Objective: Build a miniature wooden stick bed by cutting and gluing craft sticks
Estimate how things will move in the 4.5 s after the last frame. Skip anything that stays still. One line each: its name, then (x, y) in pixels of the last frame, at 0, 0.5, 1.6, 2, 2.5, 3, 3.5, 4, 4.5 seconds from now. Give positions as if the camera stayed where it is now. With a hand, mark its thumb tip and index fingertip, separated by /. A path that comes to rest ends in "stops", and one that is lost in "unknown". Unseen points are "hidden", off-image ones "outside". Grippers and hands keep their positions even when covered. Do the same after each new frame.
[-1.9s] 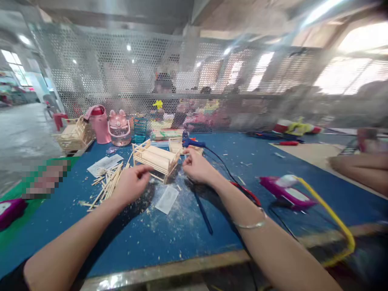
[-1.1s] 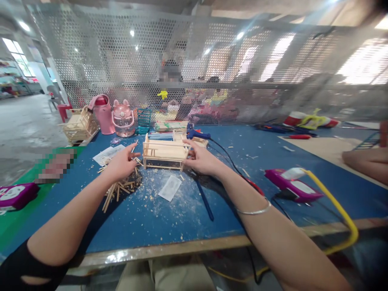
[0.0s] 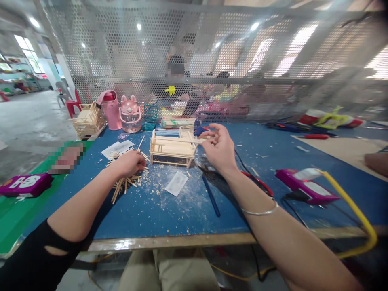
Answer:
short wooden stick: (199, 141) (186, 153) (167, 143) (166, 143) (166, 143) (169, 144) (161, 158) (168, 149) (167, 148)
left hand: (143, 167)/(145, 169) (160, 159)/(156, 167) (150, 150)/(146, 144) (153, 153)/(148, 146) (152, 154)/(148, 150) (155, 153)/(153, 151) (165, 160)/(166, 167) (158, 133)/(162, 132) (166, 139)/(171, 137)
right hand: (204, 141)/(208, 126) (186, 150)/(185, 149) (170, 138)/(169, 141) (169, 139)/(169, 142) (169, 139)/(168, 143) (172, 139)/(171, 143) (160, 158)/(160, 161) (166, 150)/(166, 150) (166, 148)/(165, 149)

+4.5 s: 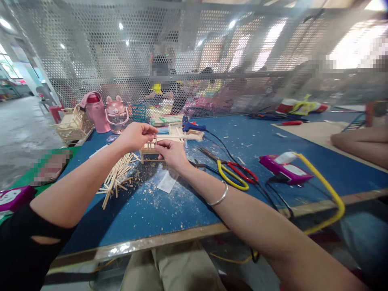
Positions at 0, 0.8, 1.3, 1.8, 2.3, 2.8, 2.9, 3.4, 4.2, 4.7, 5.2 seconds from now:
short wooden stick: (156, 145) (155, 145) (156, 145) (155, 145) (156, 144) (156, 144) (156, 144) (156, 145) (154, 156) stops
left hand: (154, 137)/(159, 135) (154, 138)/(160, 137) (147, 130)/(153, 126) (141, 133)/(143, 132) (140, 134)/(143, 133) (141, 150)/(142, 144) (147, 161)/(149, 153) (153, 171)/(157, 164) (158, 157)/(159, 154) (158, 159)/(161, 166) (159, 158)/(160, 163)
right hand: (155, 146)/(154, 147) (155, 145)/(154, 146) (154, 145)/(152, 145) (154, 144)/(152, 145) (155, 145)/(152, 145) (154, 144)/(153, 144) (154, 144)/(153, 145) (155, 145)/(153, 145) (156, 158)/(148, 157) (173, 166)/(166, 156) (228, 171)/(225, 159)

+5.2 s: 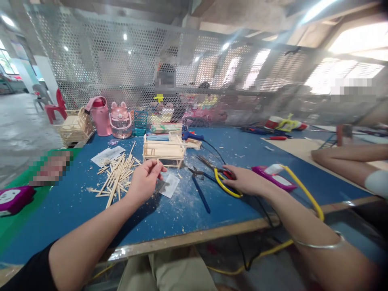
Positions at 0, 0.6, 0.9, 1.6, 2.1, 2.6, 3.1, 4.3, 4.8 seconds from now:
short wooden stick: (158, 162) (159, 161) (158, 161) (160, 162) (164, 169) (160, 166) stops
scissors with yellow and red handles: (222, 174) (229, 163) (207, 151) (225, 165) (223, 176) stops
blue-handled cutting pliers: (201, 181) (201, 181) (201, 181) (201, 181) (201, 181) (191, 161) (183, 157) (180, 167) (179, 167)
left hand: (163, 164)/(164, 169) (161, 162)/(164, 167) (160, 162)/(164, 166) (161, 163)/(164, 168) (165, 169)/(167, 177) (168, 170)/(162, 176) (172, 171)/(169, 174) (164, 167)/(164, 178) (163, 168)/(163, 180)
right hand: (224, 180)/(221, 168) (219, 165)/(220, 153) (191, 160)/(187, 146) (214, 168)/(217, 160) (199, 180)/(208, 190) (205, 164)/(212, 175) (168, 173)/(164, 165) (186, 178)/(175, 157) (187, 180)/(174, 161)

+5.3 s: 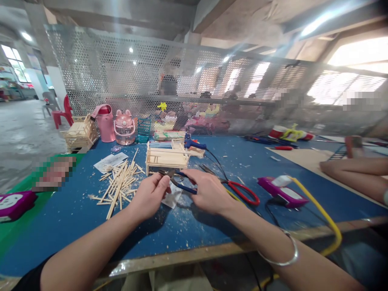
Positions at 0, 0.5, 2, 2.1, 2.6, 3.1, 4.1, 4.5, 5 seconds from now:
short wooden stick: (166, 177) (163, 176) (169, 179) (170, 179) (168, 177) (167, 176) (160, 172) (160, 176) (158, 175)
scissors with yellow and red handles: (228, 187) (228, 187) (226, 188) (225, 188) (226, 173) (216, 175) (183, 179) stops
blue-handled cutting pliers: (180, 179) (175, 179) (218, 208) stops
left hand: (168, 176)/(167, 190) (163, 173)/(162, 189) (172, 181)/(173, 184) (172, 181)/(172, 185) (174, 178)/(173, 181) (169, 176)/(172, 178) (163, 173)/(165, 181) (164, 175)/(170, 180) (164, 174)/(172, 180)
right hand: (184, 189)/(177, 176) (186, 186)/(179, 171) (228, 192)/(223, 182) (229, 193)/(223, 183) (229, 180)/(229, 164) unknown

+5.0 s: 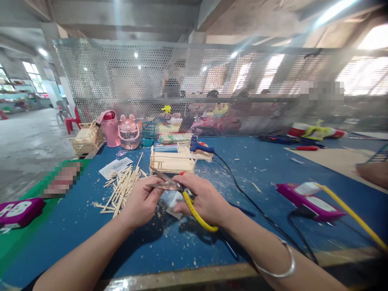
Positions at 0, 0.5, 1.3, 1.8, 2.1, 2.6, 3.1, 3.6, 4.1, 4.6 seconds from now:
short wooden stick: (160, 184) (159, 181) (160, 185) (158, 185) (159, 184) (165, 185) (166, 182) (170, 193) (174, 189) (179, 193)
scissors with yellow and red handles: (184, 192) (182, 193) (184, 194) (182, 195) (182, 194) (183, 195) (201, 180) (237, 195) (238, 199) (238, 199)
left hand: (166, 183)/(175, 189) (164, 180)/(171, 186) (165, 187)/(175, 188) (164, 184)/(173, 188) (167, 182)/(171, 192) (170, 186)/(172, 193) (170, 181)/(167, 181) (173, 187)/(168, 190) (173, 185)/(165, 193) (172, 207)/(177, 176)
right hand: (173, 213)/(170, 183) (170, 219)/(167, 182) (172, 228)/(168, 181) (168, 210)/(168, 184) (170, 206)/(168, 184) (170, 209)/(168, 192) (185, 184)/(190, 168) (239, 197)/(240, 193) (172, 193)/(168, 190) (179, 192)/(179, 197)

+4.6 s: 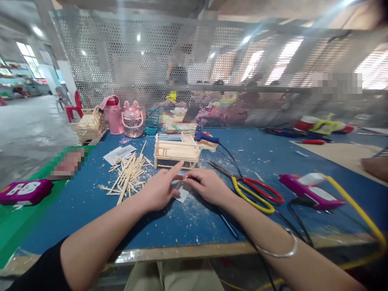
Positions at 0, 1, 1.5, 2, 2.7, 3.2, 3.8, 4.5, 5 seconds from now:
short wooden stick: (183, 179) (182, 183) (181, 190) (180, 196) (174, 188) (175, 189) (175, 193) (176, 191) (177, 190)
small white sandpaper piece: (181, 192) (182, 197) (182, 198) (181, 199) (180, 198) (180, 198) (181, 198) (173, 189) (173, 188)
left hand: (177, 192)/(182, 163) (181, 202)/(179, 167) (181, 201)/(179, 169) (180, 201)/(179, 169) (180, 206)/(177, 169) (181, 209)/(178, 169) (181, 208)/(179, 170) (172, 198)/(175, 192) (171, 198)/(175, 192)
right hand: (184, 178)/(184, 183) (183, 184)/(185, 187) (180, 189)/(182, 192) (180, 191)/(182, 196) (176, 191)/(176, 194) (176, 193)/(178, 197) (176, 193)/(178, 198) (177, 192)/(179, 197) (176, 189)/(178, 196)

